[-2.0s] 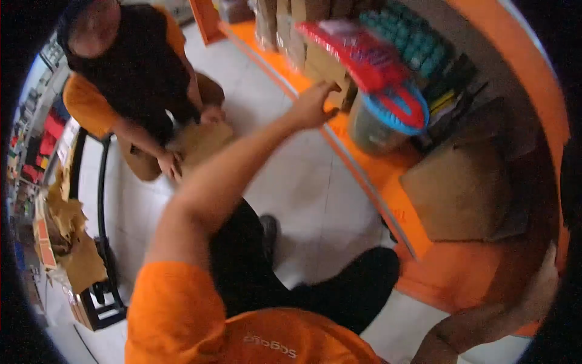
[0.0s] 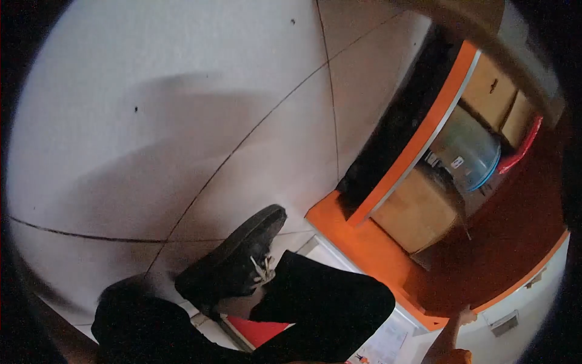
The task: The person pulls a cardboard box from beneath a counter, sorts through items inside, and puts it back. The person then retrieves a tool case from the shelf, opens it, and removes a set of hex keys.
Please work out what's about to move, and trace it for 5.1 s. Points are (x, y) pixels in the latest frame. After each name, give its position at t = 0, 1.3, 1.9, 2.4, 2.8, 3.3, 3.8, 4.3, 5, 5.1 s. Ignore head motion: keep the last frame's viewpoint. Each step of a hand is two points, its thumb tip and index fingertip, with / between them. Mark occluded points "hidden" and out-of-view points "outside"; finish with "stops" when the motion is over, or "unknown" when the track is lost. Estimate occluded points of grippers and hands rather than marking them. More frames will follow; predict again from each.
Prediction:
black plastic tool case with green latches: hidden hidden hidden hidden hidden hidden (399, 117) (405, 151) (299, 211) (291, 203)
right hand: (474, 302)/(472, 314) (387, 121)/(388, 123) (349, 180)/(352, 185) (398, 115)/(394, 112) (402, 104)/(401, 106) (402, 107)/(405, 115) (389, 114)/(400, 126) (356, 154)/(386, 144) (298, 257)/(310, 231) (289, 235)/(294, 219)

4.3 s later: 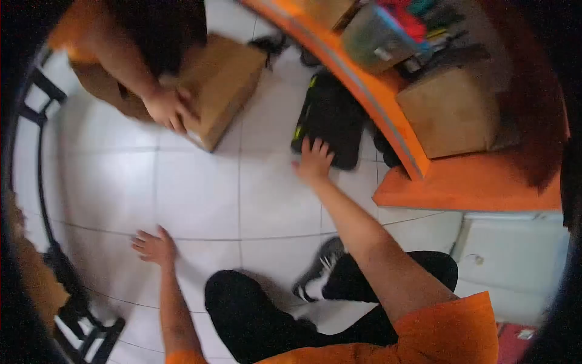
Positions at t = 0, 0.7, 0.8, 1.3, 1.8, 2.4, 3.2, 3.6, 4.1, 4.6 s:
black plastic tool case with green latches: (329, 120) (298, 209) (296, 209) (295, 205) (289, 201) (293, 203) (298, 201) (297, 201) (295, 200) (298, 205)
left hand: (158, 226)/(136, 232) (259, 234)/(253, 234) (258, 238)/(249, 237) (266, 242)/(262, 250) (254, 243)/(240, 237) (258, 238)/(248, 242) (266, 231)/(266, 225) (266, 231)/(267, 225) (267, 235)/(268, 237) (234, 182)/(244, 183)
right hand: (295, 162)/(309, 137) (327, 240)/(339, 219) (330, 231)/(342, 220) (325, 229)/(335, 222) (326, 226)/(340, 223) (336, 214)/(340, 217) (332, 229)/(332, 228) (331, 229)/(329, 231) (332, 222)/(329, 226) (333, 212)/(330, 221)

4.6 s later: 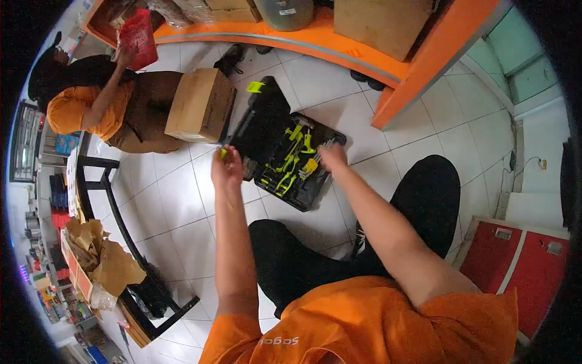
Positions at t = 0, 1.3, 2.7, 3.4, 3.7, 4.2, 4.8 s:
black plastic tool case with green latches: (280, 150) (280, 166) (266, 181) stops
hex key set in yellow holder: (310, 166) (327, 152) (269, 301) (243, 287) (239, 284) (234, 278) (235, 283)
left hand: (216, 148)/(222, 146) (238, 202)/(244, 205) (235, 298)/(254, 300) (208, 297)/(201, 269) (211, 296)/(201, 277) (210, 294)/(202, 276) (207, 309)/(195, 284)
right hand: (319, 147)/(323, 156) (322, 157)/(335, 151) (299, 186)/(302, 185) (244, 261)/(241, 262) (260, 291)/(247, 285) (248, 273)/(254, 272) (243, 271)/(261, 275)

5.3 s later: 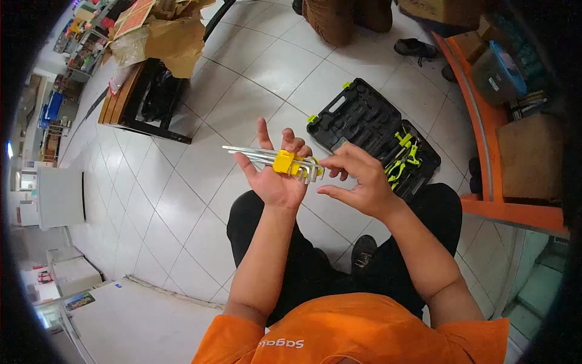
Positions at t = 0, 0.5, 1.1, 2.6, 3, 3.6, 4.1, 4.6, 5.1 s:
hex key set in yellow holder: (286, 163) (288, 162) (298, 163) (315, 158) (317, 174) (304, 162) (261, 153) (286, 169) (302, 171)
long silver hex key: hidden hidden hidden hidden hidden hidden (307, 183) (363, 184) (362, 187)
left hand: (236, 151)/(263, 119) (239, 154)/(266, 127) (240, 159)/(283, 126) (330, 162)/(309, 134) (318, 144)/(309, 145) (283, 129)/(295, 142) (236, 142)/(256, 146) (271, 147)/(291, 123) (289, 140)/(311, 117)
right hand: (325, 189)/(324, 163) (340, 158)/(343, 158) (319, 179)/(324, 170) (335, 175)/(340, 168) (330, 176)/(338, 175) (324, 194)/(327, 190) (318, 233)/(328, 228) (365, 148)/(362, 168) (381, 127)/(350, 144)

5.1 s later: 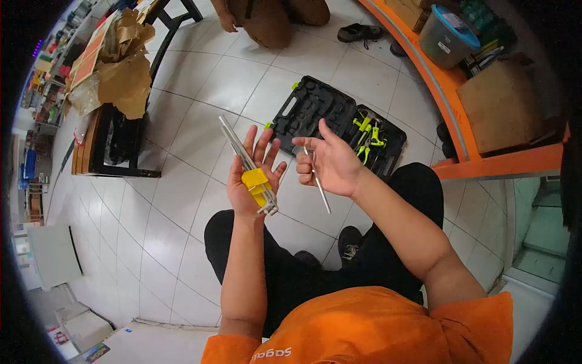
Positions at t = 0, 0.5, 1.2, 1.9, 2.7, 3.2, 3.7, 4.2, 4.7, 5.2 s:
hex key set in yellow holder: (256, 181) (264, 182) (255, 175) (253, 176) (260, 163) (265, 156) (266, 161) (342, 83) (322, 79) (299, 103)
long silver hex key: (318, 182) (327, 181) hidden hidden (329, 200) (331, 196) (346, 190) (479, 147) (480, 107) (453, 143)
left hand: (235, 155)/(254, 127) (238, 156)/(259, 131) (215, 165)/(235, 132) (214, 164)/(226, 134) (231, 159)/(246, 143) (245, 154)/(253, 143) (244, 153)/(243, 133) (314, 53)/(323, 36) (279, 38)/(305, 38) (299, 71)/(308, 84)
right hand: (324, 119)/(297, 143) (296, 159)/(294, 152) (284, 198)/(295, 187) (279, 198)/(288, 184) (296, 155)/(288, 163) (306, 147)/(299, 155) (310, 141)/(306, 146) (497, 83)/(458, 57) (484, 63)/(459, 39) (401, 71)/(418, 84)

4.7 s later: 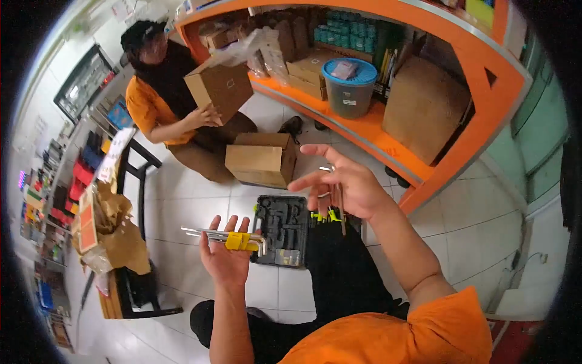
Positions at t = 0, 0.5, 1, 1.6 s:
hex key set in yellow holder: (238, 241) (249, 240) (329, 265) (349, 283)
long silver hex key: (340, 202) (349, 228) hidden hidden
left hand: (202, 233)/(218, 217) (238, 216)/(249, 222) (337, 244)/(342, 256) (358, 261)/(368, 274)
right hand: (324, 166)/(304, 153) (287, 200)/(307, 196) unknown

